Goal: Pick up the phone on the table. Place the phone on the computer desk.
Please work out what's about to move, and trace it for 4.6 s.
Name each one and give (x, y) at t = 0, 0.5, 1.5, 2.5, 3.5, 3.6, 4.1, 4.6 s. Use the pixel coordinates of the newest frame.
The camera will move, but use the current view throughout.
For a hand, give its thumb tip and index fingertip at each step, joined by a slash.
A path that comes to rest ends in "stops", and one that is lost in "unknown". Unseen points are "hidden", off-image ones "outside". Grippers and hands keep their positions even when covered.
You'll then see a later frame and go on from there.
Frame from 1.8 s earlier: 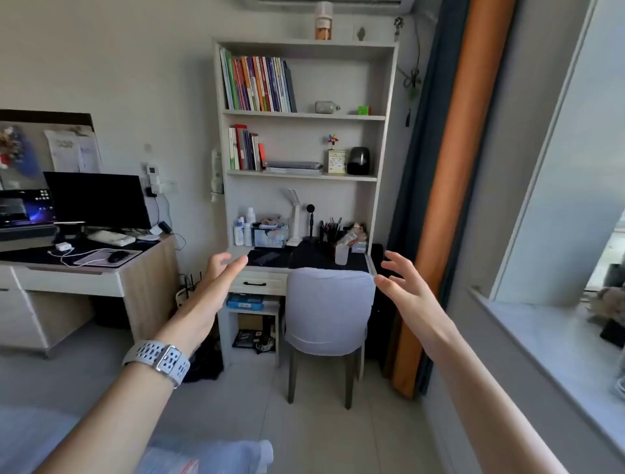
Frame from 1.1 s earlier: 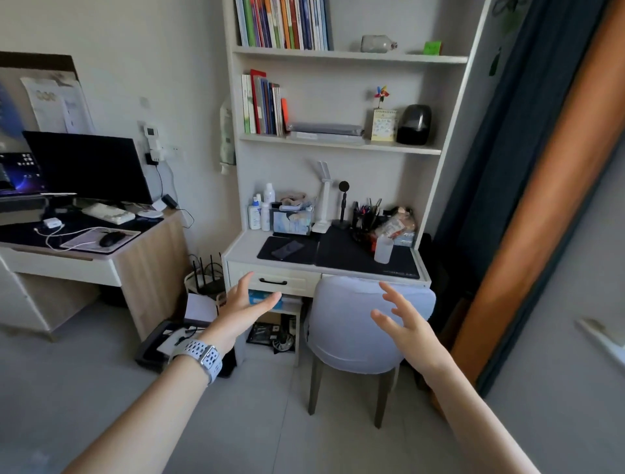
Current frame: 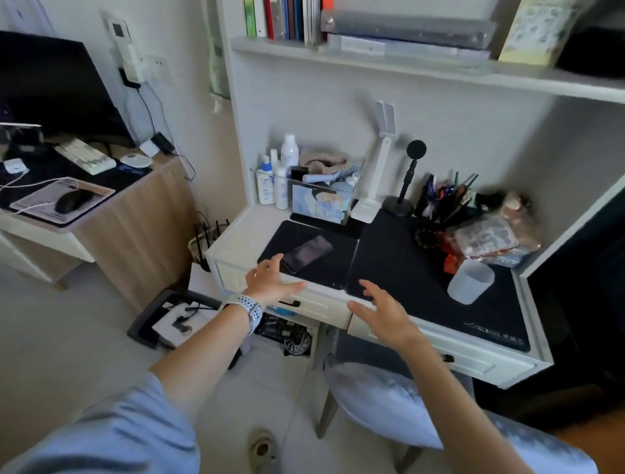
black smartphone: (307, 253) (307, 253) (286, 203) outside outside outside outside outside
left hand: (305, 281)/(280, 255) (300, 271)/(291, 248) (293, 218)/(295, 220) (5, 193)/outside outside outside outside outside
right hand: (348, 301)/(360, 278) (314, 272)/(324, 256) (286, 207)/(285, 197) outside outside outside outside outside

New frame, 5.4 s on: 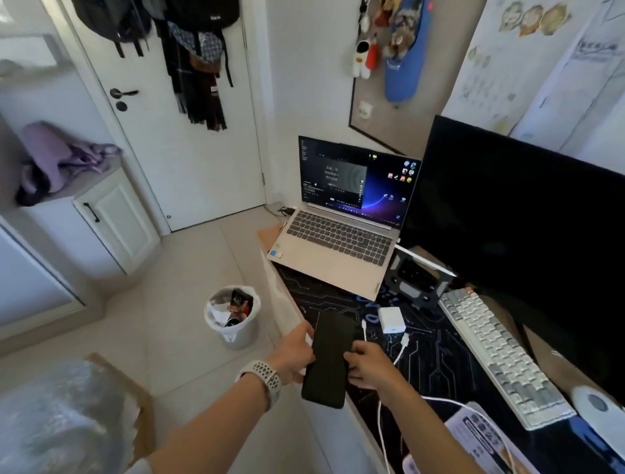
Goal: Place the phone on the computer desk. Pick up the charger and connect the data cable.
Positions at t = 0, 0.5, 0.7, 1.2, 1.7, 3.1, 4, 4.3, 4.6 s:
black smartphone: (329, 358) (339, 305) (334, 293) (333, 288) (346, 294) (372, 288) stops
white USB charger: (392, 320) (392, 320) (392, 320) (392, 320) (392, 320) (416, 316) (587, 185) (573, 170) (562, 148)
left hand: (309, 354)/(319, 338) (320, 325)/(331, 317) (317, 318)/(329, 310) (318, 315)/(330, 308) (337, 314)/(349, 303) (408, 324)/(428, 307) (588, 196)/(603, 153) (575, 175)/(596, 143) (555, 175)/(589, 139)
right hand: (348, 358)/(351, 361) (355, 349)/(349, 343) (354, 348)/(347, 337) (374, 360)/(378, 351) (416, 389)/(417, 385) (452, 397)/(451, 399) (599, 204)/outside (575, 195)/(592, 130) (556, 161)/(593, 125)

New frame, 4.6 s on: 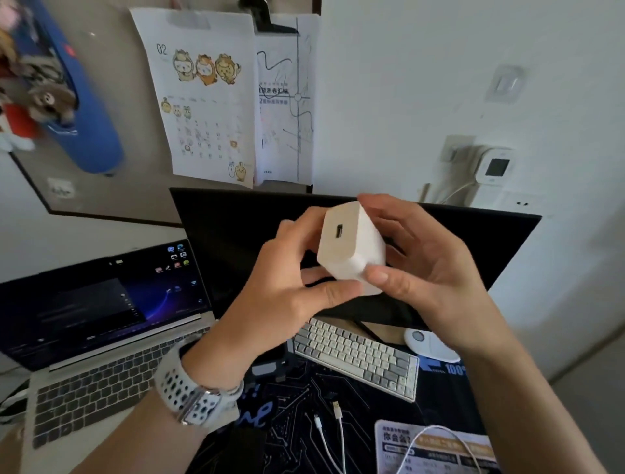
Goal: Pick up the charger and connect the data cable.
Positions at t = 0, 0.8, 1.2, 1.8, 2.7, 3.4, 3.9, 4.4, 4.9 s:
white USB charger: (352, 245) (329, 258) (347, 258) (336, 283) (306, 348) (323, 331) (328, 267) (330, 258) (321, 256)
white charging cable: (420, 433) (420, 433) (420, 433) (420, 433) (405, 444) (358, 443) (368, 386) (362, 373) (362, 369)
left hand: (367, 282)/(363, 224) (315, 239)/(346, 243) (350, 288)/(356, 232) (338, 307)/(333, 259) (308, 369)/(301, 332) (332, 349)/(319, 312) (337, 292)/(321, 240) (336, 280)/(322, 226) (326, 278)/(309, 224)
right hand: (361, 270)/(356, 207) (325, 286)/(335, 230) (335, 287)/(345, 240) (326, 311)/(335, 266) (332, 422)/(346, 416) (342, 340)/(344, 339) (354, 294)/(355, 283) (355, 285)/(353, 271) (361, 271)/(358, 264)

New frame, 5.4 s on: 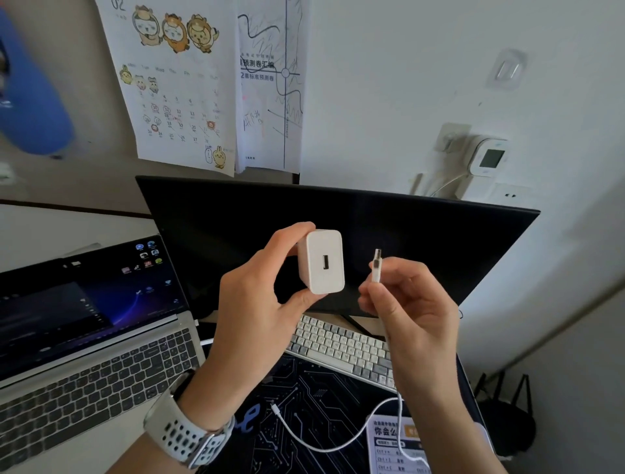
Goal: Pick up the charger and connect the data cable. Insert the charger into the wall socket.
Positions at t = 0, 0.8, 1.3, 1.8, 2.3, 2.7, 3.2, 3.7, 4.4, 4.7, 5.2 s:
white USB charger: (321, 261) (312, 246) (304, 247) (306, 250) (317, 254) (322, 260) (340, 255) (323, 255) (418, 254) (558, 244) outside
white charging cable: (395, 401) (414, 414) (384, 416) (382, 412) (389, 408) (401, 406) (355, 423) (340, 430) (402, 460) outside (577, 395)
left hand: (323, 289)/(310, 225) (317, 276)/(303, 208) (289, 282)/(293, 219) (288, 286)/(297, 228) (309, 290)/(314, 233) (287, 279)/(322, 239) (338, 265)/(336, 217) (326, 260)/(331, 220) (397, 246)/(413, 252) (509, 235)/(522, 251) (622, 236)/(606, 252)
right hand: (367, 285)/(369, 273) (358, 262)/(355, 242) (348, 260)/(342, 244) (343, 259)/(337, 250) (343, 258)/(340, 251) (331, 276)/(341, 232) (352, 259)/(323, 240) (340, 260)/(315, 239) (418, 267)/(449, 241) (543, 252)/(586, 240) (616, 245)/outside

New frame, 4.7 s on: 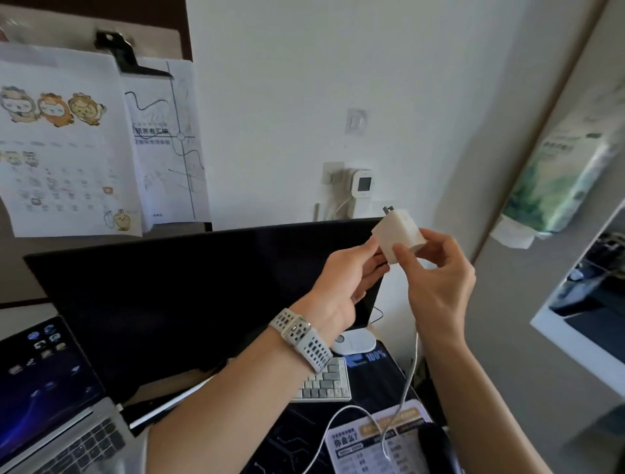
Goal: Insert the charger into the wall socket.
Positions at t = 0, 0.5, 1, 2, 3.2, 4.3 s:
white USB charger: (398, 236) (452, 221) (426, 214) (400, 210) (399, 206) (424, 210)
white charging cable: (386, 427) (422, 366) (404, 335) (348, 283) (382, 343) (382, 402)
left hand: (375, 237)/(388, 246) (446, 223)/(443, 235) (422, 220)/(428, 227) (395, 215)/(406, 219) (403, 214)/(410, 220) (380, 269)/(402, 266)
right hand: (397, 243)/(416, 230) (444, 229)/(457, 223) (421, 222)/(426, 220) (396, 212)/(403, 214) (398, 214)/(403, 211) (392, 272)/(394, 265)

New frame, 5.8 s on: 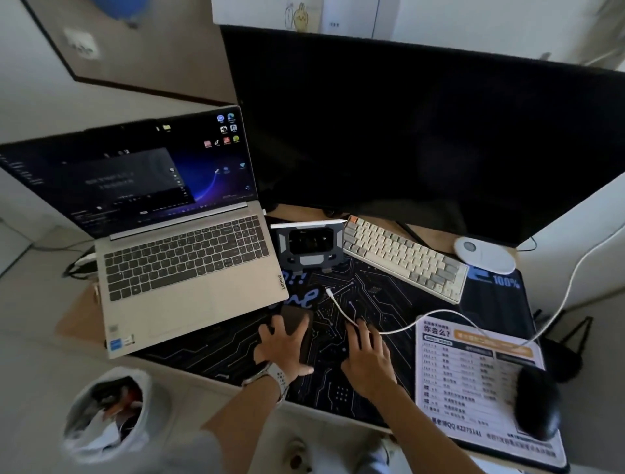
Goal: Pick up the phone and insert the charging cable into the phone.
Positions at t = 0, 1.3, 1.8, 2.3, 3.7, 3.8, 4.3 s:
black smartphone: (296, 332) (295, 341) (315, 303) (321, 270) (305, 317) (304, 319) (311, 299)
white charging cable: (478, 329) (478, 329) (478, 329) (478, 329) (469, 320) (470, 321) (474, 332)
left hand: (313, 367)/(306, 314) (308, 367)/(307, 307) (316, 273)/(325, 289) (312, 245)/(330, 264) (302, 291)/(323, 307) (302, 291)/(324, 309) (306, 273)/(326, 289)
right hand: (344, 359)/(351, 322) (334, 361)/(347, 323) (332, 361)/(347, 323) (332, 362)/(346, 322) (331, 299)/(338, 290) (341, 302)/(340, 294) (356, 243)/(351, 239)

